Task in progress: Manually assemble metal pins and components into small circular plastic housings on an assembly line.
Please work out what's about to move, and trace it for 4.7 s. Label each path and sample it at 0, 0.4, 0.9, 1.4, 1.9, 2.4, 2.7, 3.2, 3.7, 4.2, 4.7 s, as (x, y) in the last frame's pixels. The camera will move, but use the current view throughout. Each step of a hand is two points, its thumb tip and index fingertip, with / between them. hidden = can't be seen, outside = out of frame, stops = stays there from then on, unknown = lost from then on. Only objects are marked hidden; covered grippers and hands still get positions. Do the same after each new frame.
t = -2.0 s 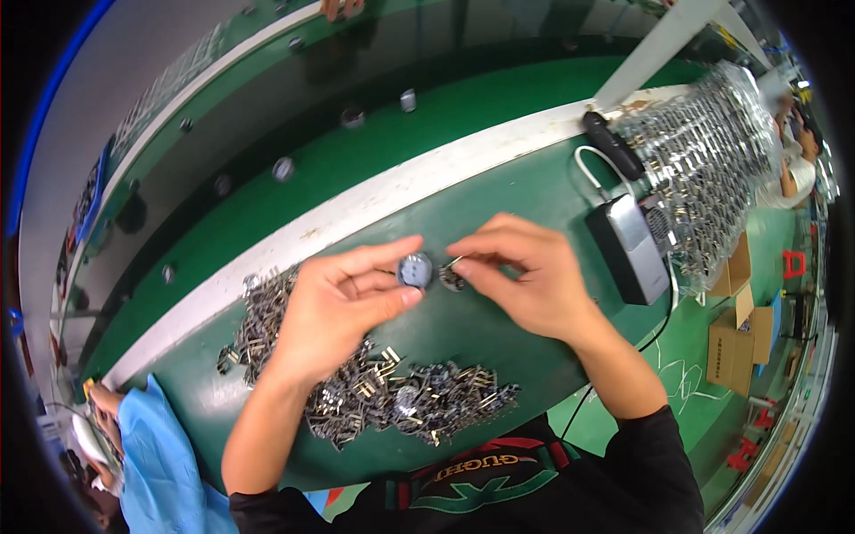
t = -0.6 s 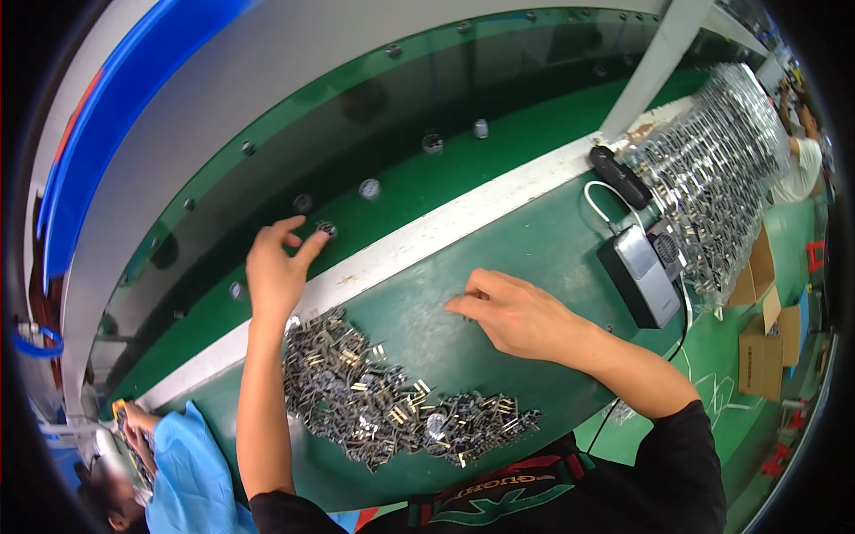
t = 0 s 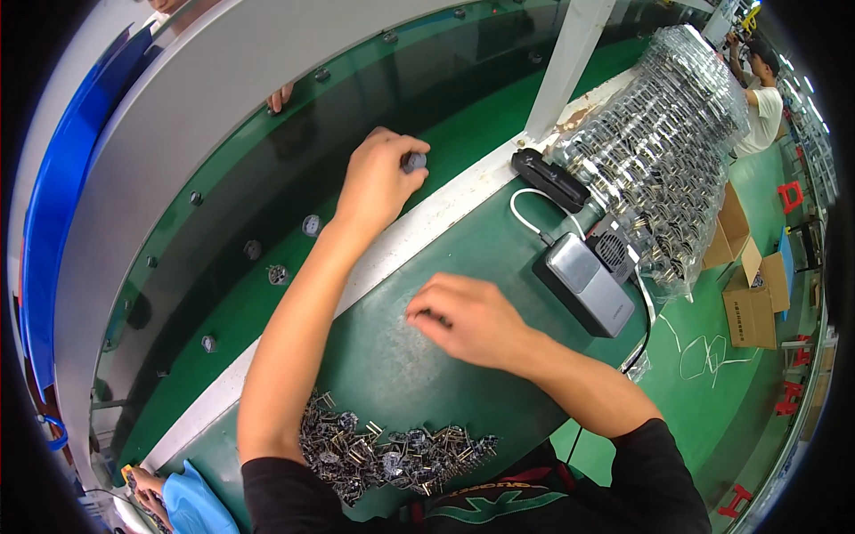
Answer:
round gray plastic housing: (415, 162) (351, 378) (275, 333) (269, 305) (263, 273) stops
round gray plastic housing: (311, 226) (311, 226) (311, 226) (311, 226) (350, 221) (310, 409) (323, 418) (307, 436) (242, 317) (269, 262) (269, 262)
round gray plastic housing: (252, 250) (252, 250) (252, 250) (252, 250) (252, 250) (252, 250) (252, 250) (252, 250) (252, 250) (252, 250) (393, 130)
two-pin metal insert: (436, 318) (392, 349) (312, 279) (332, 238) (351, 202) (369, 171) stops
two-pin metal insert: hidden hidden hidden hidden (347, 393) (347, 382) (322, 424) (317, 428) (238, 320) (268, 261) (268, 261)
left hand: (419, 176)/(418, 148) (386, 375)/(368, 325) (307, 313)/(285, 273) (294, 231)/(278, 201) (369, 220)/(357, 202) (358, 404)/(340, 367) (380, 406)/(357, 376) (376, 403)/(357, 377) (276, 296)/(261, 271) (295, 197)/(289, 172) (386, 138)/(393, 123)
right hand: (416, 323)/(420, 314) (393, 353)/(383, 346) (374, 373)/(355, 353) (365, 384)/(366, 370) (380, 383)/(359, 369) (394, 353)/(367, 356) (370, 393)/(356, 385) (360, 397)/(351, 383) (369, 407)/(356, 392) (380, 402)/(382, 395) (377, 408)/(385, 399)

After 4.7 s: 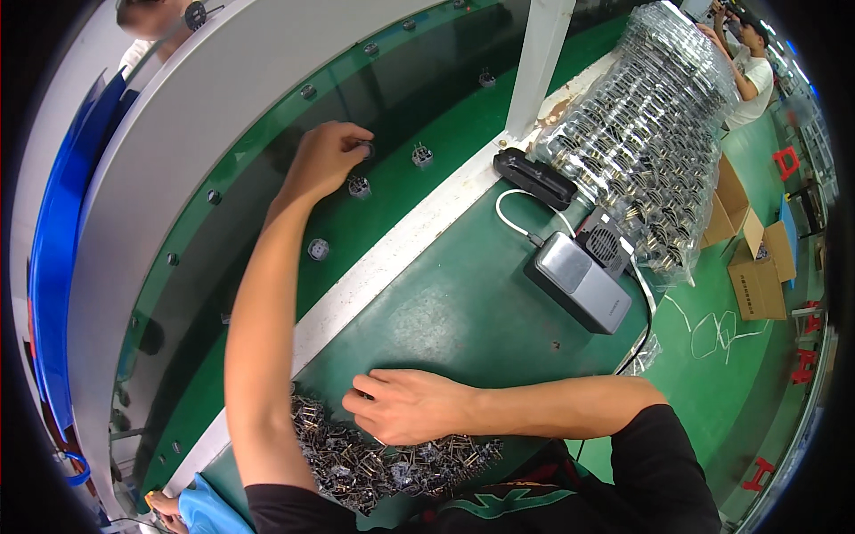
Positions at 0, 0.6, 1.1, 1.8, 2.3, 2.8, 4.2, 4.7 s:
round gray plastic housing: (363, 148) (331, 395) (355, 394) (347, 407) (274, 355) (253, 311) stops
round gray plastic housing: (317, 248) (317, 248) (317, 248) (317, 248) (317, 248) (317, 248) (373, 379) (374, 385)
two-pin metal insert: hidden (325, 395) (322, 421) (319, 424) (266, 363) (252, 309) stops
left hand: (363, 153)/(369, 137) (331, 417)/(307, 381) (364, 411)/(341, 382) (380, 407)/(349, 389) (296, 351)/(271, 335) (269, 239)/(245, 228) (370, 410)/(344, 380) (375, 410)/(348, 381)
right hand: (381, 421)/(388, 412) (374, 370)/(353, 373) (369, 389)/(357, 380) (361, 397)/(355, 389) (367, 402)/(357, 386) (366, 442)/(361, 430) (359, 394)/(354, 385) (357, 392)/(354, 383)

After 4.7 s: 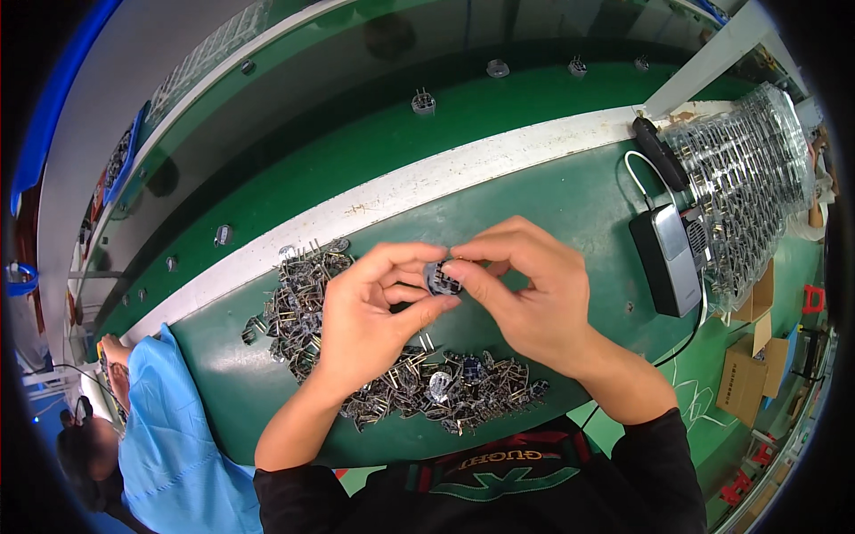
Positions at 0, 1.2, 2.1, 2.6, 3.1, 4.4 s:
round gray plastic housing: (440, 276) (370, 119) (482, 79) (594, 60) stops
round gray plastic housing: (497, 68) (497, 68) (580, 90) (423, 285) (400, 305) (417, 280)
two-pin metal insert: (446, 276) (373, 113) (493, 73) (594, 58) stops
two-pin metal insert: hidden hidden hidden (444, 327) (413, 308) (421, 275)
left hand: (446, 300)/(433, 254) (370, 134)/(361, 115) (552, 76)/(541, 70) (424, 302)/(426, 250) (414, 317)/(416, 274) (428, 293)/(428, 245)
right hand: (452, 266)/(458, 252) (428, 315)/(413, 304) (452, 269)/(456, 260) (437, 308)/(441, 297) (440, 293)/(436, 278) (436, 262)/(441, 256)

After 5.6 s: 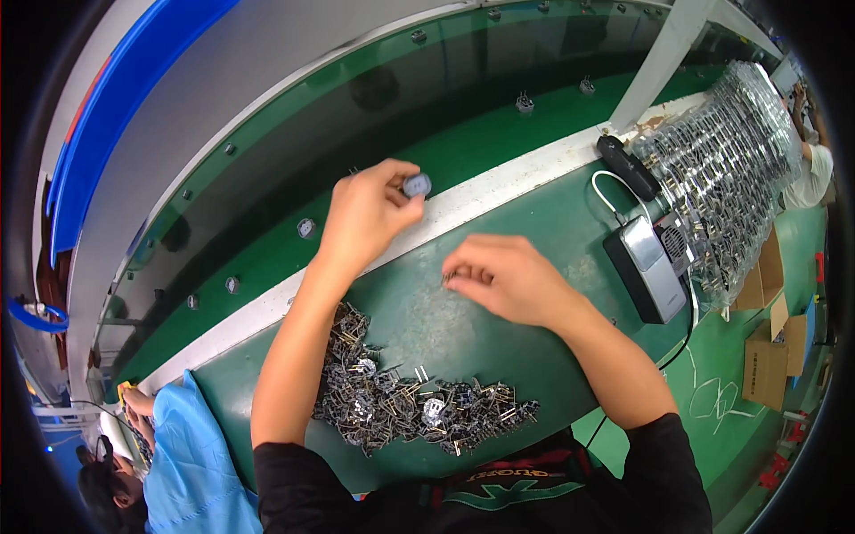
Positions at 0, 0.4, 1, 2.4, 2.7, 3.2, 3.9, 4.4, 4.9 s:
round gray plastic housing: (417, 186) (426, 292) (312, 212) (523, 110) stops
round gray plastic housing: (306, 228) (306, 228) (306, 228) (415, 293) (423, 304) (424, 308) (481, 135) stops
round gray plastic housing: (232, 284) (232, 284) (232, 284) (232, 284) (232, 284) (232, 284) (232, 284) (353, 256) (372, 260)
two-pin metal insert: (448, 279) (435, 292) (313, 210) (522, 107) stops
two-pin metal insert: hidden hidden hidden (436, 288) (428, 301) (426, 307) (481, 132) stops
two-pin metal insert: hidden hidden hidden hidden hidden hidden (418, 323) (398, 310) (430, 296)
left hand: (414, 200)/(406, 175) (436, 316)/(435, 274) (322, 225)/(312, 203) (426, 316)/(418, 267) (446, 323)/(431, 285) (435, 324)/(431, 283) (339, 221)/(327, 197) (362, 268)/(350, 243) (381, 276)/(378, 240)
right hand: (451, 295)/(454, 284) (448, 289)/(445, 278) (414, 366)/(396, 353) (440, 286)/(437, 272) (441, 300)/(443, 290) (442, 299)/(440, 287) (448, 327)/(447, 320) (415, 318)/(417, 307) (437, 291)/(439, 283)

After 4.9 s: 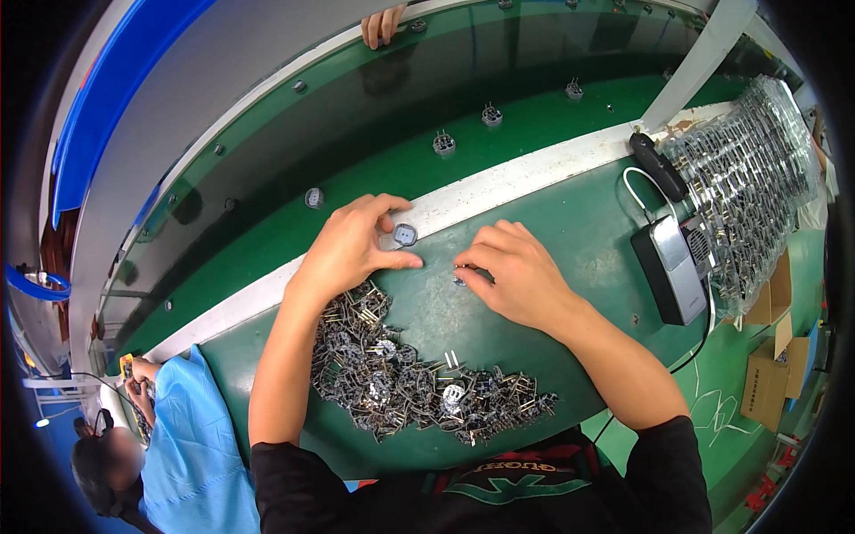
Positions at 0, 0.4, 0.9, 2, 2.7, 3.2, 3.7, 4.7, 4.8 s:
round gray plastic housing: (405, 235) (446, 274) (439, 287) hidden (367, 177) stops
round gray plastic housing: (314, 198) (314, 198) (314, 198) (398, 195) (444, 286) (449, 291) (449, 285) (361, 164) (361, 164)
round gray plastic housing: (230, 203) (230, 203) (230, 203) (230, 203) (230, 203) (230, 203) (230, 203) (230, 203) (346, 122)
two-pin metal insert: (461, 276) (459, 265) (445, 285) hidden (367, 174) stops
two-pin metal insert: hidden hidden hidden (457, 336) (462, 282) (458, 289) (454, 283) (360, 160) (360, 160)
left hand: (406, 255)/(404, 218) (446, 292)/(438, 259) (456, 298)/(448, 266) (407, 214)/(400, 186) (445, 306)/(441, 276) (450, 306)/(440, 278) (438, 298)/(437, 256) (337, 135)/(355, 110) (340, 138)/(350, 115)
right hand: (463, 273)/(465, 266) (468, 265)/(465, 253) (466, 280)/(455, 268) (473, 330)/(467, 325) (471, 280)/(465, 268) (470, 290)/(466, 278) (469, 308)/(452, 286) (485, 306)/(479, 300) (491, 298)/(493, 290)

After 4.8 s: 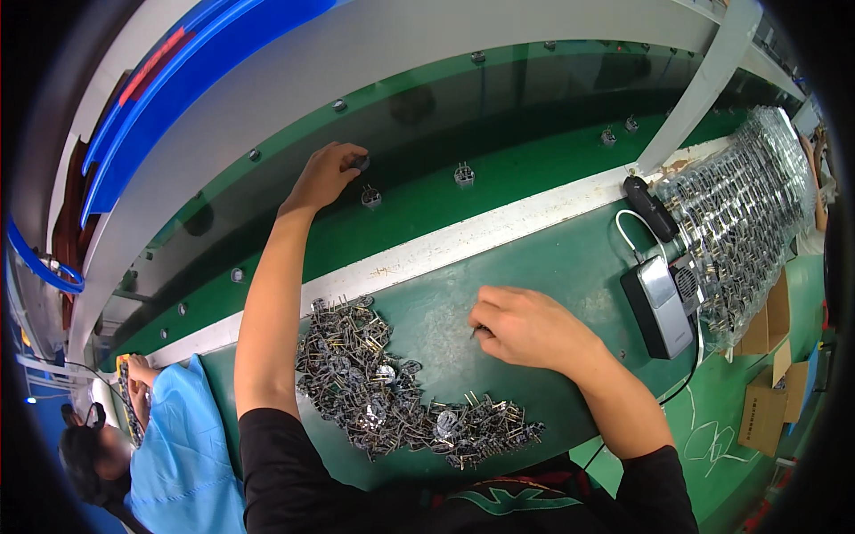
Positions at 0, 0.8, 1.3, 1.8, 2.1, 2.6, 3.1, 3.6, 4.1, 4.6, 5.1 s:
round gray plastic housing: (359, 162) (432, 327) (428, 298) (385, 209) stops
round gray plastic housing: (238, 275) (238, 275) (238, 275) (238, 275) (238, 275) (414, 326) (437, 334) (326, 245) (347, 238) stops
round gray plastic housing: (182, 308) (182, 308) (182, 308) (182, 308) (182, 308) (182, 308) (182, 308) (182, 308) (182, 308) (205, 275) (268, 287)
two-pin metal insert: (477, 330) (431, 326) (429, 295) (385, 207) stops
two-pin metal insert: hidden hidden hidden hidden hidden (451, 327) (452, 330) (330, 242) (345, 236) stops
two-pin metal insert: hidden hidden hidden hidden (429, 381) (429, 381) (429, 381) (429, 381) (448, 346) (453, 321) (452, 315)
left hand: (351, 172)/(361, 149) (455, 348)/(426, 323) (440, 305)/(423, 279) (364, 222)/(340, 205) (287, 257)/(278, 232) (415, 341)/(422, 306) (442, 352)/(443, 315) (326, 265)/(318, 239) (239, 259)/(229, 247) (261, 262)/(258, 237) (327, 260)/(326, 231)
right hand: (485, 332)/(487, 325) (455, 332)/(460, 324) (454, 321)/(455, 287) (427, 379)/(410, 368) (453, 337)/(435, 331) (452, 329)/(445, 319) (451, 331)/(442, 320) (456, 365)/(419, 363) (477, 341)/(448, 338) (466, 322)/(446, 306) (468, 313)/(455, 289)

